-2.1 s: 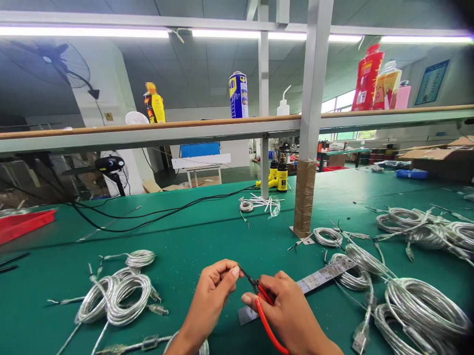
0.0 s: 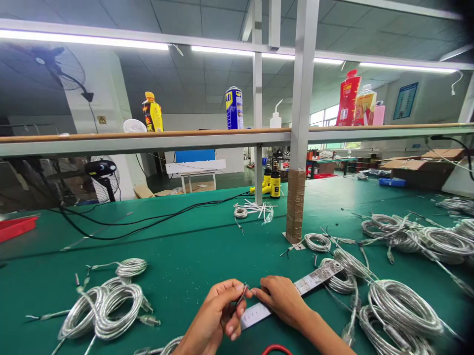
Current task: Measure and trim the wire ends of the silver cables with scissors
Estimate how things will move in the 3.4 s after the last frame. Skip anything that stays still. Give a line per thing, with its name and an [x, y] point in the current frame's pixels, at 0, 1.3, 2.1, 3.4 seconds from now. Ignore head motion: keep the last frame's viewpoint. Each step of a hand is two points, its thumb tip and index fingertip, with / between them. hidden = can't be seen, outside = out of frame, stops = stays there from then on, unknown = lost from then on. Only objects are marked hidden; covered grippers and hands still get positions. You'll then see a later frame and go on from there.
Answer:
coiled silver cable: [176, 348] outside stops
left hand: [246, 282]/[249, 296] [257, 337]/outside [253, 331]/[252, 348] [261, 333]/outside
right hand: [254, 287]/[265, 297] [270, 282]/[292, 296] [272, 275]/[293, 296] [270, 280]/[292, 299]

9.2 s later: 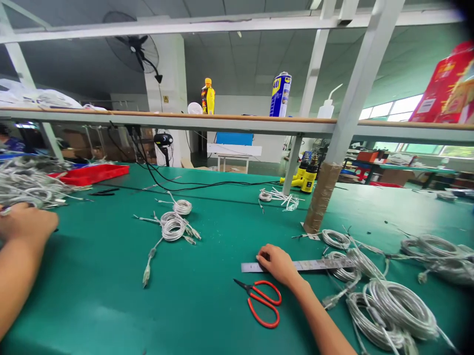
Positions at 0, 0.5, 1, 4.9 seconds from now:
steel ruler: [300, 265] [300, 264] [303, 265] [285, 252]
right hand: [260, 254]/[260, 259] [260, 254]/[260, 259] [260, 255]/[260, 259] [236, 247]/[232, 251]

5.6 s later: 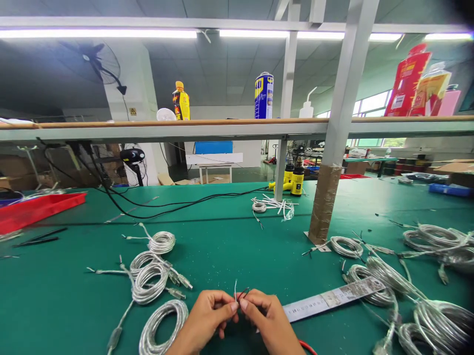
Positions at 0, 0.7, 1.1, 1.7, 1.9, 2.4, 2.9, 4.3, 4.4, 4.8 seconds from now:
coiled silver cable: [164, 328] [163, 323] [165, 324] [164, 324] [163, 323] [168, 317] [170, 315] stops
left hand: [243, 302]/[238, 316] [232, 305]/[240, 305] [238, 304]/[235, 322] [233, 295]/[234, 301] [230, 286]/[233, 289] [231, 277]/[233, 281] [238, 280]/[239, 294] [239, 280]/[238, 294] [240, 281]/[238, 295] [244, 278]/[243, 290]
right hand: [240, 298]/[237, 325] [240, 289]/[236, 301] [234, 298]/[235, 305] [245, 281]/[239, 291] [225, 299]/[221, 302] [226, 286]/[225, 295] [238, 280]/[236, 283] [239, 279]/[238, 283] [238, 279]/[239, 284] [241, 275]/[239, 280]

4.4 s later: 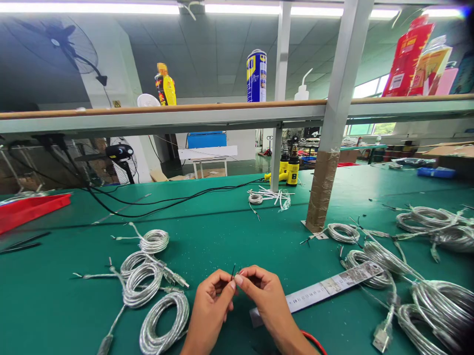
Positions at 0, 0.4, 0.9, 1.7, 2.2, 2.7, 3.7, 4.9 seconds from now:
red-handled scissors: [311, 342] [311, 342] [311, 342] [311, 342] [290, 338] [269, 291] [258, 282] [296, 310]
steel ruler: [319, 291] [319, 291] [319, 291] [319, 291] [319, 291] [319, 291] [292, 281] [292, 279]
left hand: [238, 277]/[236, 291] [242, 274]/[242, 286] [241, 276]/[247, 287] [238, 272]/[241, 280] [239, 270]/[241, 280] [241, 271]/[245, 282] [239, 279]/[236, 279] [241, 282]/[242, 285]
right hand: [236, 276]/[237, 280] [239, 272]/[237, 276] [240, 271]/[240, 279] [274, 325]/[276, 328] [309, 337]/[296, 335] [252, 280]/[250, 286] [258, 281]/[256, 284] [238, 274]/[237, 281]

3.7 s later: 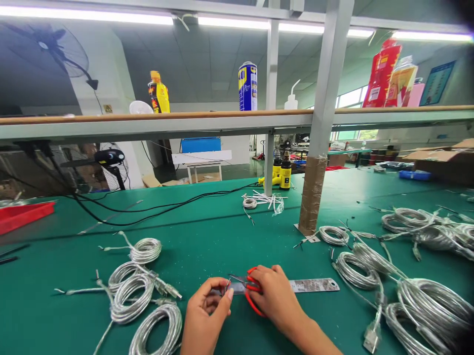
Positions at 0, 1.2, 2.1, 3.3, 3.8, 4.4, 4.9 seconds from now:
red-handled scissors: [253, 289] [290, 316] [290, 316] [275, 319] [258, 295] [258, 308] [260, 308]
left hand: [233, 287]/[230, 287] [235, 290]/[236, 293] [235, 283]/[240, 294] [233, 276]/[235, 284] [234, 274]/[236, 284] [234, 276]/[236, 286] [234, 278]/[236, 289]
right hand: [253, 288]/[251, 291] [232, 282]/[231, 289] [235, 279]/[235, 284] [290, 319]/[274, 309] [248, 293]/[260, 300] [241, 307]/[264, 312] [241, 306]/[270, 310]

